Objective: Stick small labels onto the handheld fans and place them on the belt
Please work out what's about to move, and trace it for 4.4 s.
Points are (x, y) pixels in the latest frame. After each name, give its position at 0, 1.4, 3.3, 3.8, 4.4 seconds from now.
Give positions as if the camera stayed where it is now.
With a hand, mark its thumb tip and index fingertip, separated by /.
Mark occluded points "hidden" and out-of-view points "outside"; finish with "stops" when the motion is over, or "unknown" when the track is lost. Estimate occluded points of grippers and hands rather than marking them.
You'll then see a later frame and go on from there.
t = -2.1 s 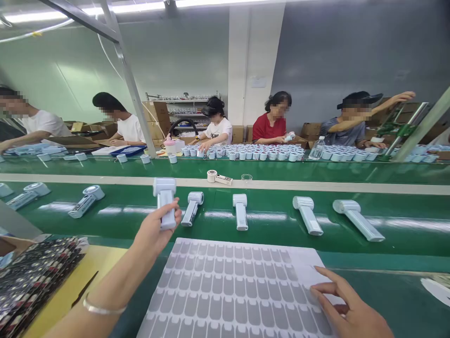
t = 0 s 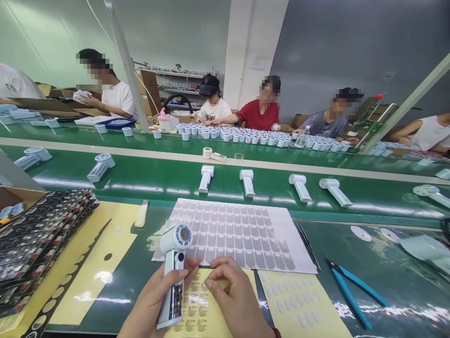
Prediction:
light blue handheld fan: (174, 272) (210, 237) (197, 174) stops
light blue handheld fan: (101, 167) (101, 167) (148, 154) (190, 222) (180, 250)
left hand: (190, 268)/(190, 257) (213, 242)/(211, 227) (158, 153)/(159, 153) (192, 217)/(199, 214) (187, 233)/(187, 235)
right hand: (211, 280)/(209, 287) (213, 259)/(217, 264) unknown

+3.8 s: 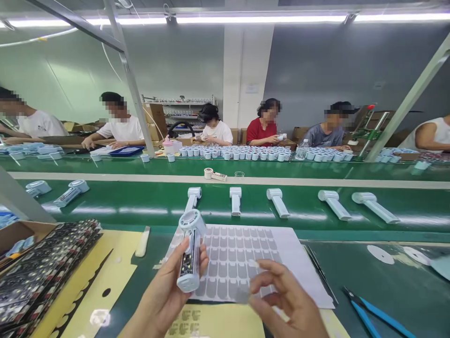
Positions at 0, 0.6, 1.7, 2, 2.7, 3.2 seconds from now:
light blue handheld fan: (191, 250) (175, 286) (169, 296) (173, 318) (200, 283) (206, 269)
left hand: (191, 244)/(199, 239) (187, 262)/(185, 266) (182, 291)/(183, 279) (189, 311)/(192, 298) (195, 265)/(204, 261) (209, 262)/(210, 256)
right hand: (252, 289)/(257, 264) (184, 311)/(200, 279) (214, 306)/(214, 315) (217, 334)/outside (204, 309)/(205, 319) (213, 295)/(214, 302)

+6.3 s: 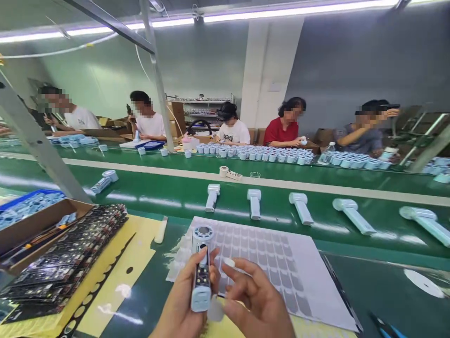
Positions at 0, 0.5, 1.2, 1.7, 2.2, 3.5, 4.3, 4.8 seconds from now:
light blue handheld fan: (202, 268) (190, 283) (189, 282) (178, 298) (185, 306) (221, 242) (209, 195) (209, 195)
light blue handheld fan: (103, 182) (103, 182) (103, 182) (103, 182) (103, 182) (103, 182) (103, 182) (156, 172)
left hand: (206, 254)/(214, 250) (199, 260)/(199, 261) (196, 267)/(199, 266) (194, 295)/(195, 284) (207, 303)/(206, 292) (226, 259)/(218, 237) (164, 182)/(153, 179) (145, 181)/(139, 181)
right hand: (225, 306)/(232, 268) (195, 311)/(207, 271) (189, 318)/(213, 258) (215, 333)/outside (223, 337)/outside (255, 254)/(249, 251) (288, 242)/(286, 237) unknown

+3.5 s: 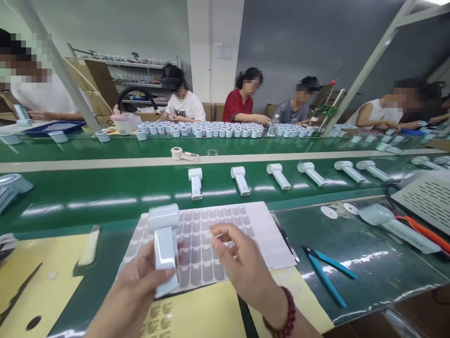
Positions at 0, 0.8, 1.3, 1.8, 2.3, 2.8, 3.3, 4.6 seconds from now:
light blue handheld fan: (165, 247) (153, 188) stops
light blue handheld fan: (10, 190) (10, 190) (41, 182) (85, 157) (157, 227) (125, 309) (118, 316) outside
left hand: (179, 259)/(172, 233) (87, 181)/(64, 181) (47, 186)/(35, 189) (97, 160)/(96, 163) (159, 217)/(179, 213) (154, 260)/(154, 266) (149, 267)/(146, 276) (157, 323)/(160, 308)
right hand: (213, 241)/(208, 238) (247, 213)/(245, 208) unknown

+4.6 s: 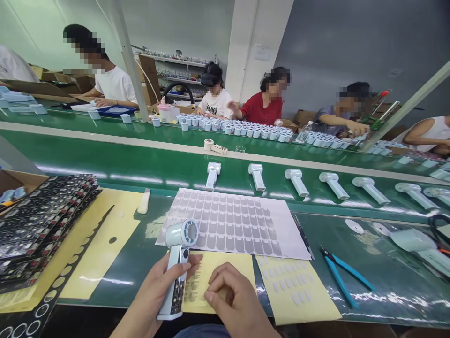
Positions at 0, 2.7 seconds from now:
light blue handheld fan: (177, 268) (178, 175)
stack of black printed sticker sheets: (42, 223) (53, 237)
left hand: (194, 260)/(194, 253) outside/(13, 234)
right hand: (209, 296)/(210, 301) (3, 226)/(25, 234)

